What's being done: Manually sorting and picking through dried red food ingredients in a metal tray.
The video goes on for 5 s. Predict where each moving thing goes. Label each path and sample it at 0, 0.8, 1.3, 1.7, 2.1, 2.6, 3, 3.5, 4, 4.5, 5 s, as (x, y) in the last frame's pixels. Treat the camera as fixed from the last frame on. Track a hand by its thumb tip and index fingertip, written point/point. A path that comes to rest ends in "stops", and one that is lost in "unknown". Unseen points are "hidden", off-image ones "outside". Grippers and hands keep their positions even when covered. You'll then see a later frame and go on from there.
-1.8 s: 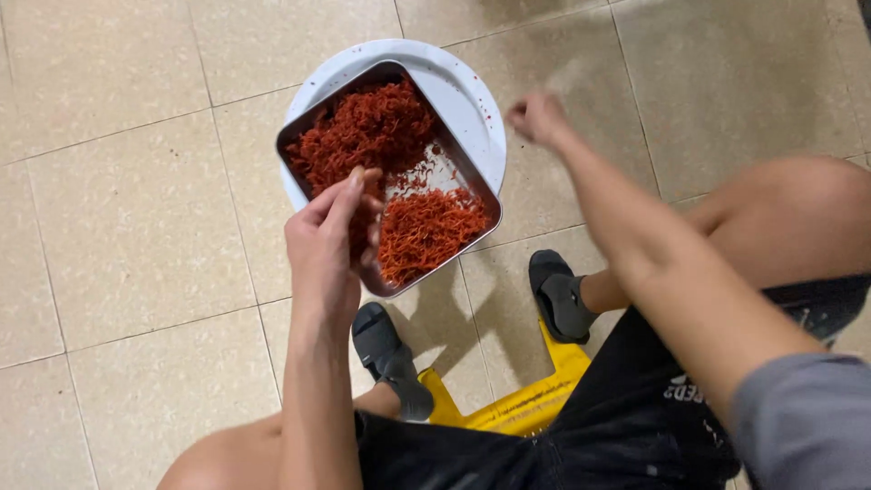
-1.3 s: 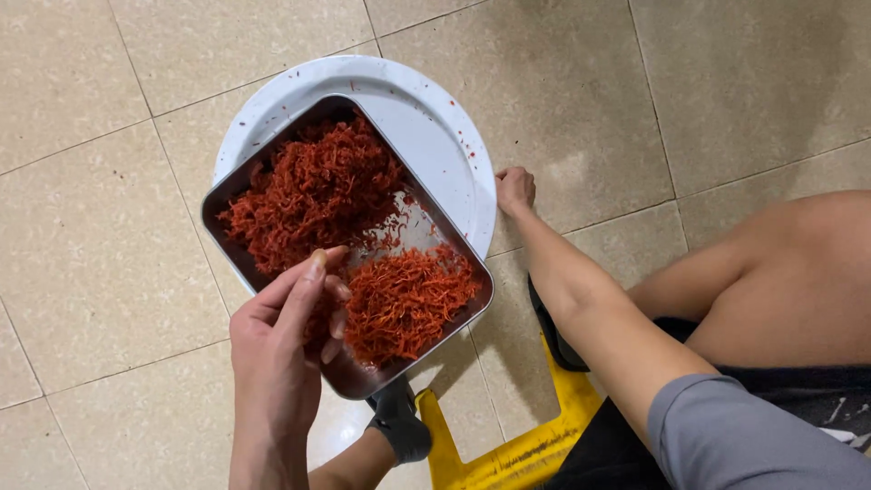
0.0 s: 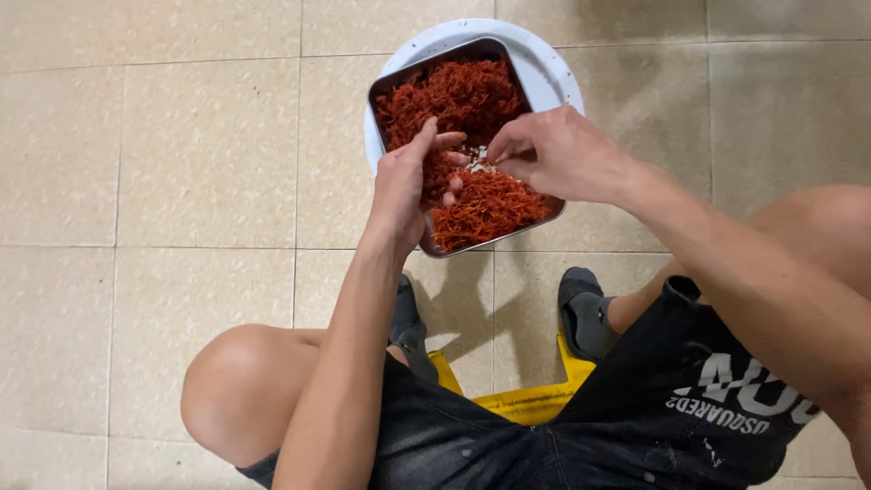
small bunch of dried red shreds: (438, 174) (449, 166) (486, 114) (495, 142) (490, 122) (489, 116) (471, 138) (465, 128) (462, 120) (464, 100) (478, 100)
left hand: (431, 123)/(459, 138) (442, 108)/(477, 120) (482, 134)/(484, 120) (484, 142)/(491, 134) (482, 133)/(486, 119) (478, 125)/(486, 122) (469, 137)/(477, 136) (459, 131)/(468, 123) (450, 122)/(458, 116) (451, 108)/(454, 107) (462, 105)/(470, 103)
right hand: (508, 172)/(496, 161) (473, 147)/(475, 134) (499, 100)/(491, 103) (503, 90)/(500, 98) (494, 100)/(492, 110) (496, 99)/(497, 110) (485, 119)/(483, 120) (477, 121)/(480, 124) (472, 109)/(477, 114) (490, 77)/(481, 81) (500, 101)/(489, 94)

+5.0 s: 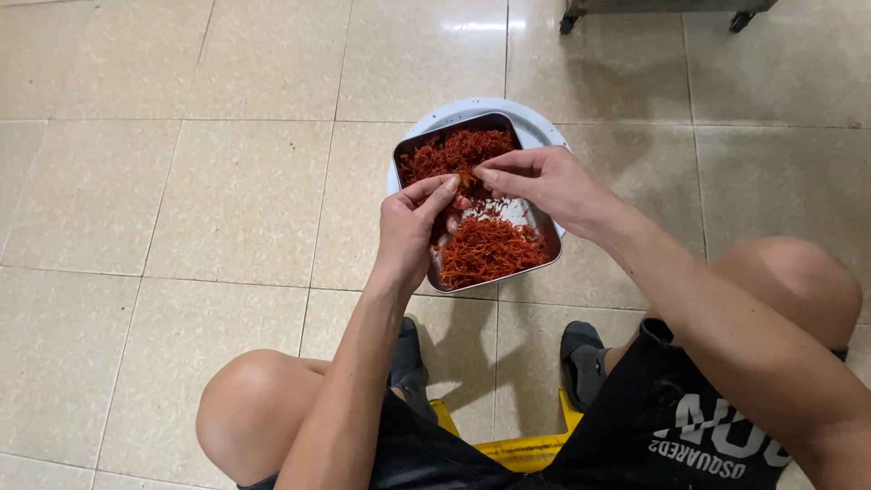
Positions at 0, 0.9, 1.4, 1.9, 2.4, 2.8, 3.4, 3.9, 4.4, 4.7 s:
small bunch of dried red shreds: (467, 178) (476, 186) (468, 188) (470, 190) (472, 193) (468, 216) (474, 225) (463, 224) (481, 219) (474, 227)
left hand: (451, 182)/(459, 180) (472, 194)/(479, 192) (467, 191)/(475, 193) (465, 192)/(472, 190) (464, 200)/(473, 200) (467, 209)/(466, 210) (467, 222)/(470, 221) (461, 218)/(462, 217) (478, 229)/(479, 229) (471, 227)/(475, 229)
right hand: (486, 181)/(478, 173) (477, 169)/(481, 177) (474, 182)/(477, 182) (475, 176)/(478, 183) (488, 191)/(482, 183) (508, 240)/(498, 227) (507, 229)/(502, 220) (500, 238)/(497, 234) (496, 219)/(492, 211) (509, 213)/(501, 206)

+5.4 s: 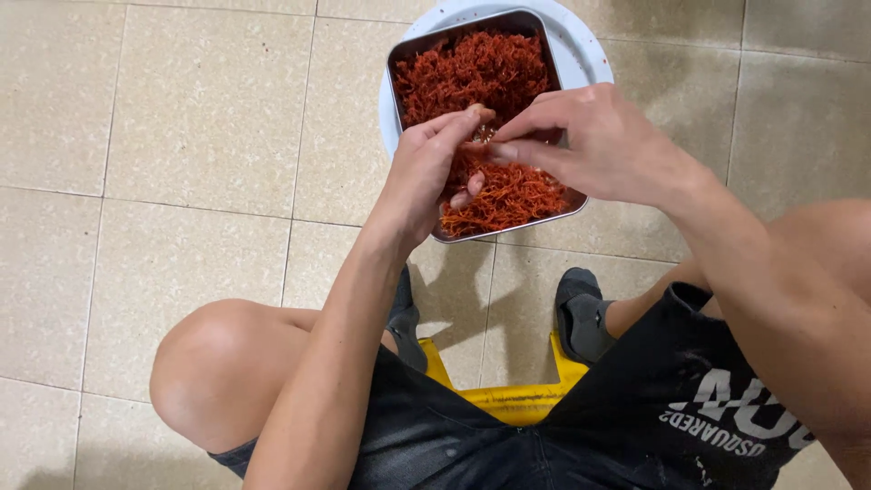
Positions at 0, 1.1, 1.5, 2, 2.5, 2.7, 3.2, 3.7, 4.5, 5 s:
small bunch of dried red shreds: (470, 157) (489, 121) (509, 115) (503, 125) (504, 125) (506, 126) (498, 126) (485, 125) (500, 119) (491, 108)
left hand: (474, 109)/(497, 127) (474, 116)/(487, 118) (499, 133)/(497, 132) (494, 132)/(505, 130) (495, 135)/(508, 131) (498, 135)/(509, 138) (496, 138)/(500, 132) (485, 130)/(487, 123) (495, 131)/(497, 127) (482, 119)/(494, 118)
right hand: (505, 154)/(500, 136) (549, 87)/(536, 86) (528, 100)/(519, 98) (510, 111)/(508, 115) (510, 113)/(508, 120) (508, 118)/(504, 127) (505, 122)/(503, 128) (515, 109)/(504, 122) (503, 118)/(501, 129) (533, 101)/(522, 88)

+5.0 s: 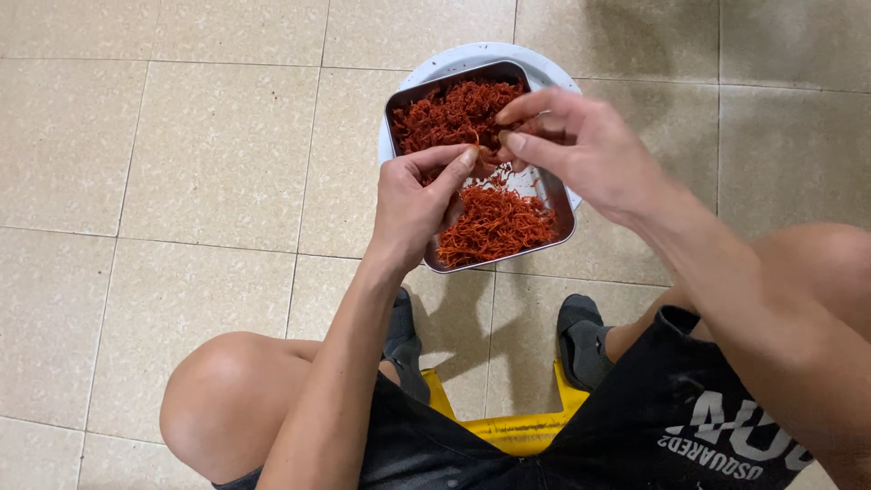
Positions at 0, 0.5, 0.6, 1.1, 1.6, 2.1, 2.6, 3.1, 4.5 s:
right hand: (513, 139)/(504, 127) (505, 131)/(495, 130) (498, 142)/(490, 145) (500, 137)/(489, 144) (503, 133)/(493, 143) (500, 136)/(489, 143) (495, 137)/(488, 148) (491, 143)/(485, 146) (486, 144)/(491, 141)

